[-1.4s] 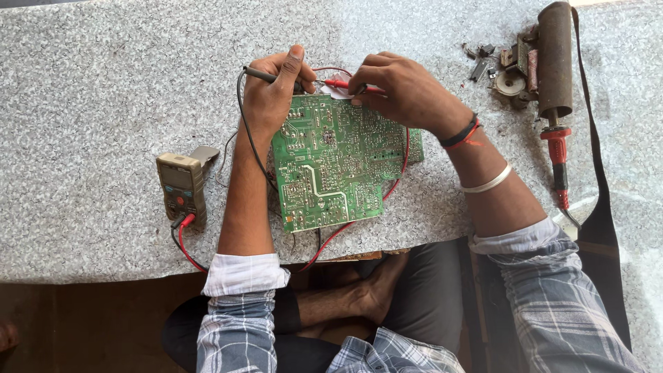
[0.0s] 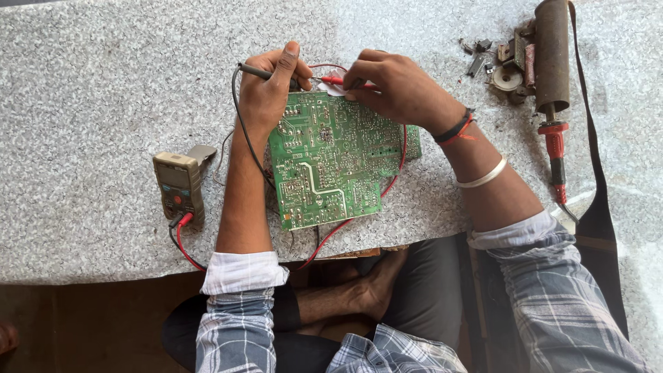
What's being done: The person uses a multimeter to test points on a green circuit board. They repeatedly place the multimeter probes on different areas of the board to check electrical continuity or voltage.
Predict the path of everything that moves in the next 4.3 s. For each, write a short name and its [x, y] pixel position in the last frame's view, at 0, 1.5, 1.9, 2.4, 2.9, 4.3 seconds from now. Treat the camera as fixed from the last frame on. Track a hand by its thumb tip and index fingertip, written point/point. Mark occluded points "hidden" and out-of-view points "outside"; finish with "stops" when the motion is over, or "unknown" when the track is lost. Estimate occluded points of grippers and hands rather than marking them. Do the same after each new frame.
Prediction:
black multimeter probe: [265, 75] [247, 82] [237, 81] [224, 81] [222, 80] [235, 76]
red multimeter probe: [343, 83] [338, 86] [329, 84] [314, 88] [315, 87] [319, 89]
left hand: [295, 46]/[309, 75] [275, 50]/[291, 80] [265, 47]/[282, 80] [253, 46]/[271, 81] [250, 45]/[268, 79] [263, 42]/[281, 73]
right hand: [349, 97]/[351, 86] [341, 100]/[346, 90] [333, 101]/[337, 92] [317, 105]/[324, 92] [318, 100]/[324, 90] [327, 97]/[329, 91]

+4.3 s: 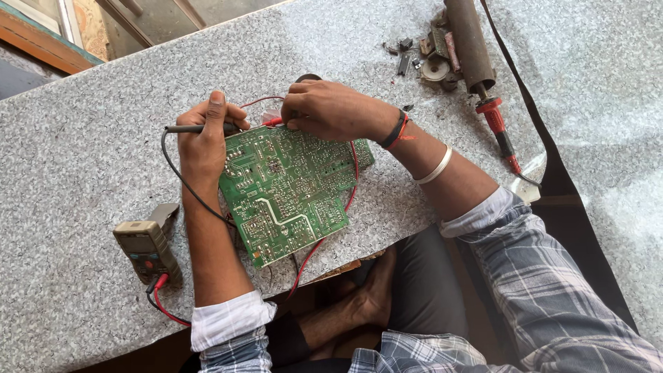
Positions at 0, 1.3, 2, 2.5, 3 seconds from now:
right hand: [289, 126]/[290, 120] [291, 123]/[281, 110] [286, 125]/[283, 117] [289, 122]/[293, 117] [295, 118]/[295, 113]

